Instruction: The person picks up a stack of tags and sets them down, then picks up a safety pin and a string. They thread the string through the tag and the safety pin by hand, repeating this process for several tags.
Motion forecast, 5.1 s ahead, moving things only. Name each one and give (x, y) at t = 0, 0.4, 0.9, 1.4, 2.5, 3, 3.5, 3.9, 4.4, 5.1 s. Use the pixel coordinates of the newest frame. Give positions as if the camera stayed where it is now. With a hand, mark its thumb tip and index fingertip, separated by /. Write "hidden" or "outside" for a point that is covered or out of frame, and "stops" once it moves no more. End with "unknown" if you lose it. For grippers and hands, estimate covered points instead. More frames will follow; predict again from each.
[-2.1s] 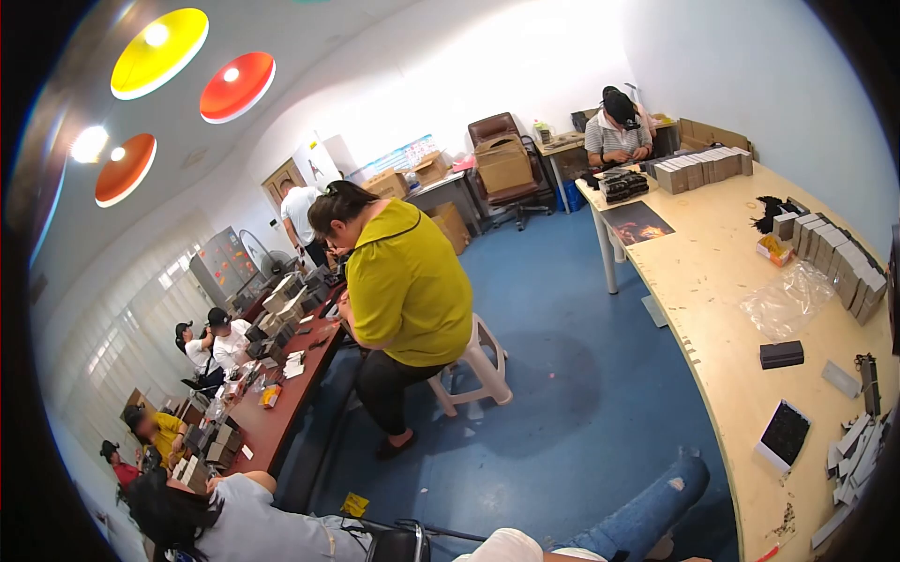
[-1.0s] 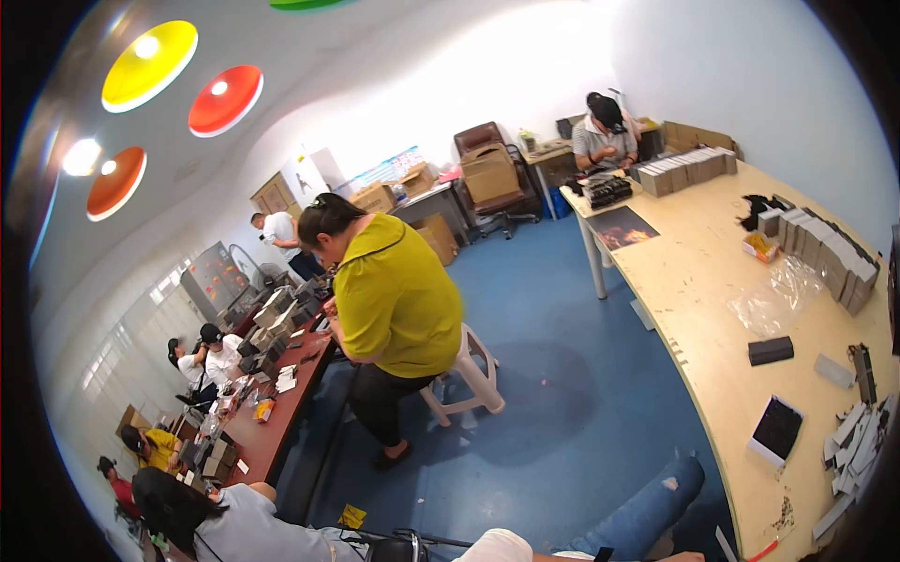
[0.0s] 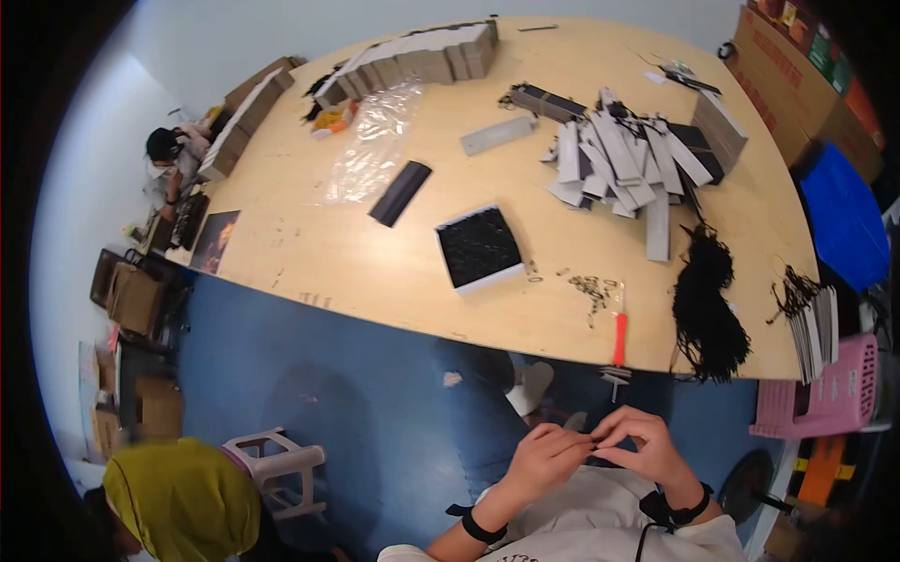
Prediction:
grey and black hang tag with string: hidden hidden hidden hidden (625, 457) (602, 464) (622, 469) (623, 471) (617, 471) (643, 461)
left hand: (585, 452)/(591, 445) (584, 460)/(594, 442) (606, 474)/(608, 460) (590, 464)/(603, 453) (609, 465)/(617, 462) (597, 447)/(600, 437) (614, 451)/(619, 437) (621, 440)/(632, 444) (623, 452)/(630, 441) (638, 453)/(649, 435)
right hand: (599, 455)/(603, 447) (608, 439)/(615, 435) (624, 445)/(619, 438) (624, 447)/(626, 438) (635, 453)/(641, 446) (654, 430)/(660, 431) (656, 404)/(658, 402) (673, 392)/(673, 393) (667, 409)/(667, 407) (703, 388)/(700, 380)

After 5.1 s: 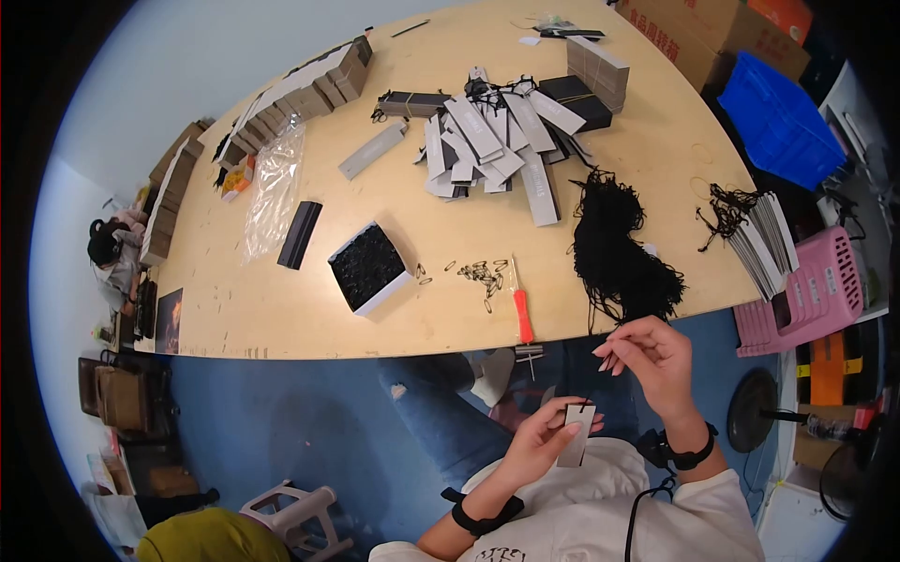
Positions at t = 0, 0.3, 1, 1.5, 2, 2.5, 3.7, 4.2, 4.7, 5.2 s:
grey and black hang tag with string: (575, 434) (591, 427) (717, 253) (783, 230) hidden hidden hidden hidden hidden hidden
bundle of black strings: (619, 250) (619, 250) (619, 250) (619, 250) (619, 250) (608, 246) (578, 244) (633, 235) stops
single black string: hidden hidden hidden hidden hidden hidden hidden hidden (559, 320) (524, 305)
left hand: (576, 424)/(585, 403) (591, 426)/(597, 410) (557, 395)/(544, 359) (481, 367)/(476, 348) (474, 355)/(471, 333) (479, 355)/(473, 333) (477, 359)/(478, 340) (476, 360)/(478, 340) (471, 326)/(464, 308) (481, 301)/(471, 302)
right hand: (615, 347)/(610, 339) (603, 345)/(597, 336) (722, 292)/(729, 246) (765, 265)/(773, 241) (603, 333)/(610, 323) (609, 280)/(633, 252) (610, 260)/(593, 226) (645, 258)/(632, 229) (569, 318)/(576, 312) (533, 307)/(534, 301)

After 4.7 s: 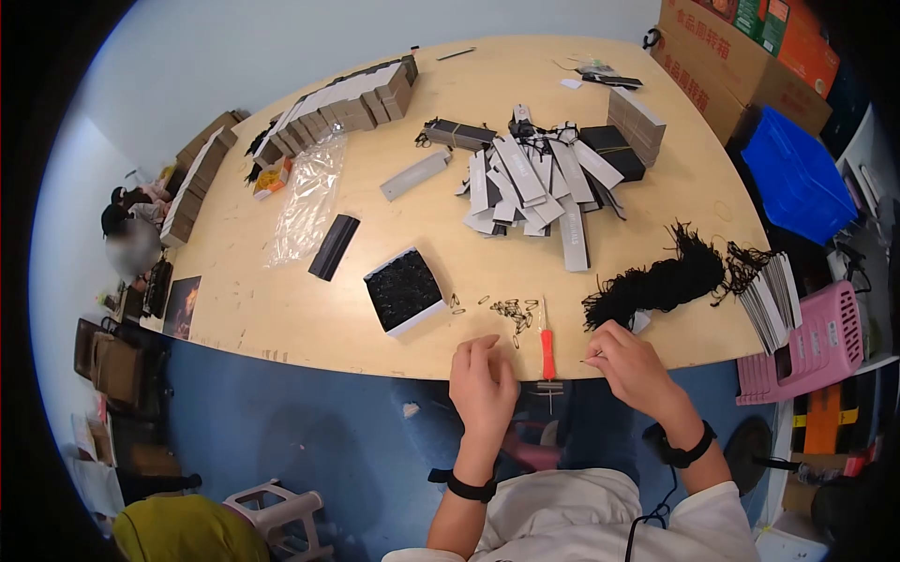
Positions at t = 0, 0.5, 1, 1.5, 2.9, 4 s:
single black string: (582, 361) (551, 344) (544, 349) (546, 357) (574, 387) (585, 418)
small black safety pin: hidden hidden (533, 352) (539, 360) (515, 384) hidden
left hand: (500, 358)/(495, 341) (512, 337)/(503, 336) (524, 356)/(519, 354) (533, 361)/(528, 362) (504, 383)/(501, 385) (576, 422)/(578, 415)
right hand: (591, 360)/(598, 355) (559, 347)/(561, 341) (553, 358)/(552, 340) (553, 358)/(550, 342) (653, 372)/(645, 369) (596, 422)/(592, 416)

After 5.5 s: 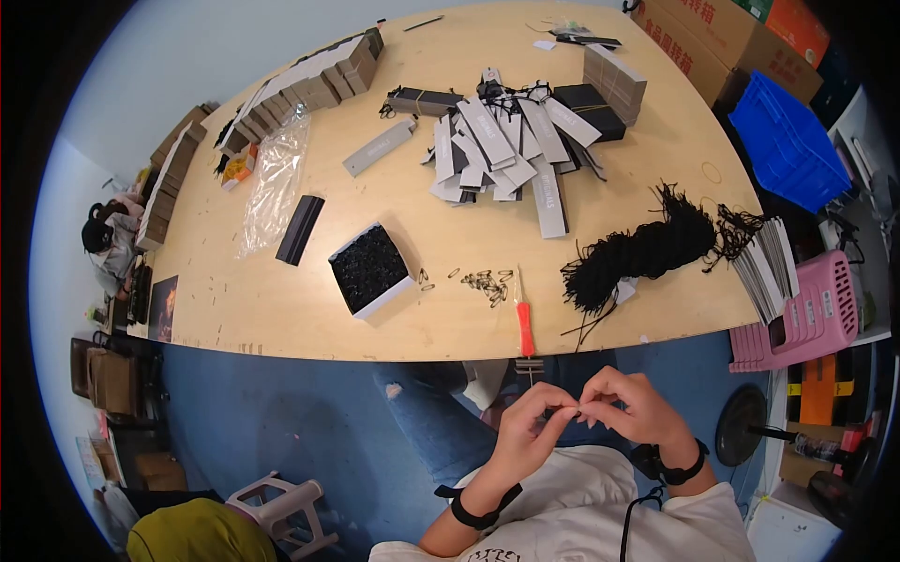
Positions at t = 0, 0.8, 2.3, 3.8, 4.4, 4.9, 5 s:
left hand: (570, 410)/(572, 405) (578, 424)/(574, 419) (574, 423)/(574, 415) (584, 424)/(585, 416) (573, 422)/(569, 405) (559, 410)/(569, 407) (564, 411)/(571, 405)
right hand: (583, 410)/(584, 399) (584, 429)/(583, 422) (591, 415)/(590, 407) (597, 416)/(594, 407) (582, 424)/(587, 419) stops

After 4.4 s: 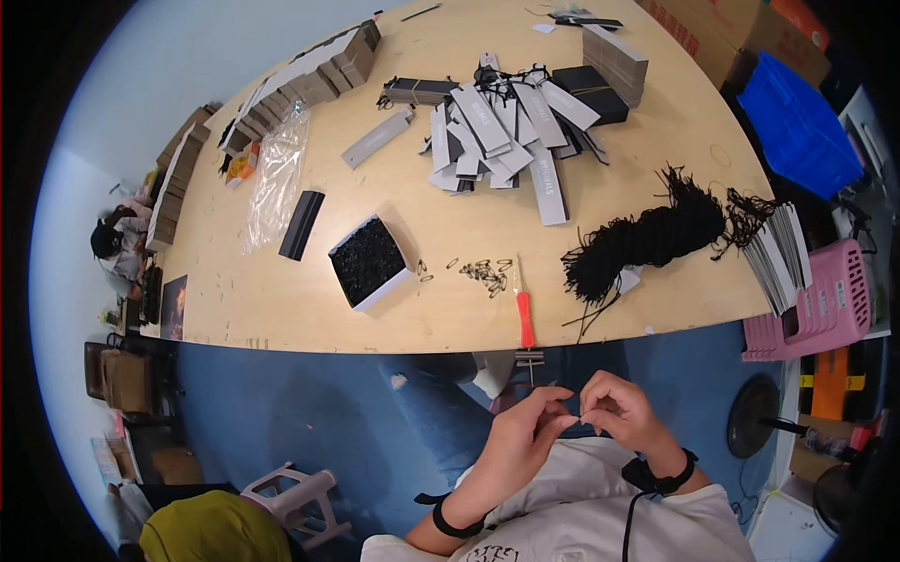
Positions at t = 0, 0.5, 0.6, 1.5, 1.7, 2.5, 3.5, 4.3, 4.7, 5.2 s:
left hand: (571, 417)/(568, 399) (559, 403)/(569, 401) (564, 405)/(571, 398) (569, 414)/(570, 411) (573, 420)/(576, 418) (569, 415)/(572, 416) (574, 415)/(577, 416) stops
right hand: (581, 419)/(586, 414) (576, 414)/(584, 409) (579, 413)/(587, 408) (583, 412)/(582, 404) (589, 411)/(585, 402) (589, 419)/(586, 409) (586, 421)/(589, 411) (595, 412)/(595, 410) (598, 409)/(596, 405) (583, 421)/(579, 401)

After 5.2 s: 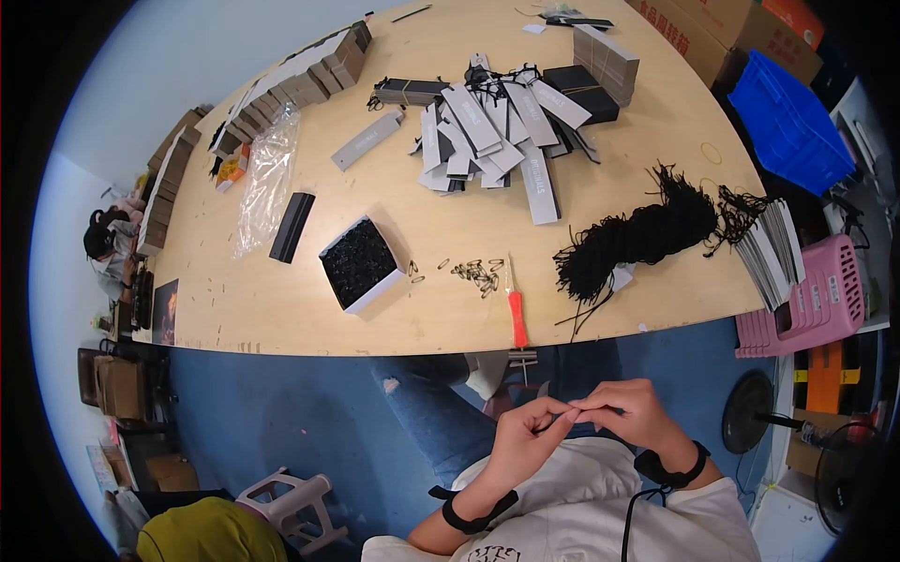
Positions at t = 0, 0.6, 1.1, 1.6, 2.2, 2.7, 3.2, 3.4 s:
single black string: (578, 410) (573, 405) (573, 381) (570, 376) (566, 364) (563, 365) (564, 367) (565, 376)
left hand: (571, 415)/(574, 410) (548, 415)/(546, 416) (520, 394)/(515, 395) (516, 384)/(513, 384) (513, 373)/(511, 372) (512, 371)/(509, 361) (515, 373)/(509, 365) (518, 387)/(511, 380)
right hand: (578, 420)/(574, 400) (598, 411)/(598, 404) (616, 378)/(620, 373) (615, 369)/(619, 367) (613, 362)/(615, 360) (603, 365)/(605, 364) stops

